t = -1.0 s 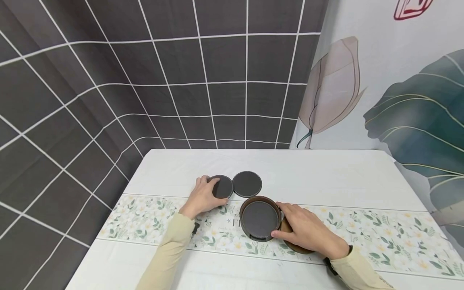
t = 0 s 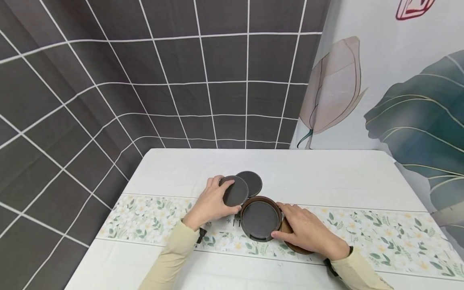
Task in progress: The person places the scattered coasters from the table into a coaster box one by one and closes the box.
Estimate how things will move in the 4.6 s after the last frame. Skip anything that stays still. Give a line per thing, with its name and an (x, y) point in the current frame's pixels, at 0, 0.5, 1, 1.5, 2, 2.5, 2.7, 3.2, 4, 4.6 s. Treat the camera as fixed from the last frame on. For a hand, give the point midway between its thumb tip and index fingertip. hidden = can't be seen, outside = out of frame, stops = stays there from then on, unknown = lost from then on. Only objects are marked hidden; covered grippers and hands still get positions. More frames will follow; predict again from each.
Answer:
dark round coaster: (233, 191) (242, 195) (252, 202) (259, 210) (262, 214) (264, 215) (264, 215) (262, 218) stops
left hand: (240, 194) (248, 199) (258, 207) (265, 215) (268, 220) (269, 221) (269, 221) (268, 219) (257, 191) (260, 179)

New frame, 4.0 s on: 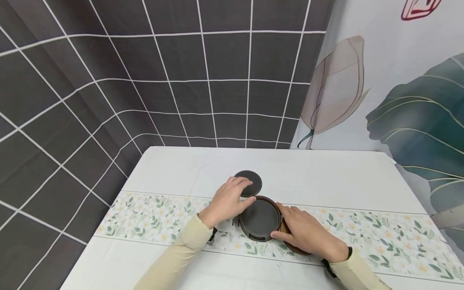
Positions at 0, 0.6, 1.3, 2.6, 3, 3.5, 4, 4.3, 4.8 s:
dark round coaster: (248, 183) (250, 183) (249, 182) (245, 182) (244, 181) (246, 184) (250, 191) (253, 195) (257, 203)
left hand: (257, 191) (260, 179) (260, 185) (253, 184) (252, 183) (255, 187) (259, 195) (261, 200) (266, 207)

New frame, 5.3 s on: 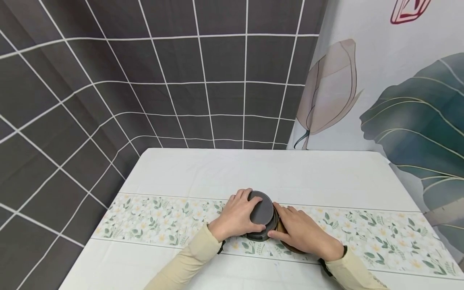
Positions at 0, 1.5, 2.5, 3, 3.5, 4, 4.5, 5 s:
dark round coaster: (257, 209) (259, 214) (257, 216) (252, 217) stops
round wooden lid: (290, 234) (290, 234) (290, 234) (294, 232) (294, 232) (294, 229) (295, 220) (293, 213)
left hand: (267, 214) (269, 220) (257, 213) (253, 217) stops
right hand: (273, 219) (273, 219) (279, 223) (288, 230) (291, 234) (292, 232) (296, 229) (293, 222)

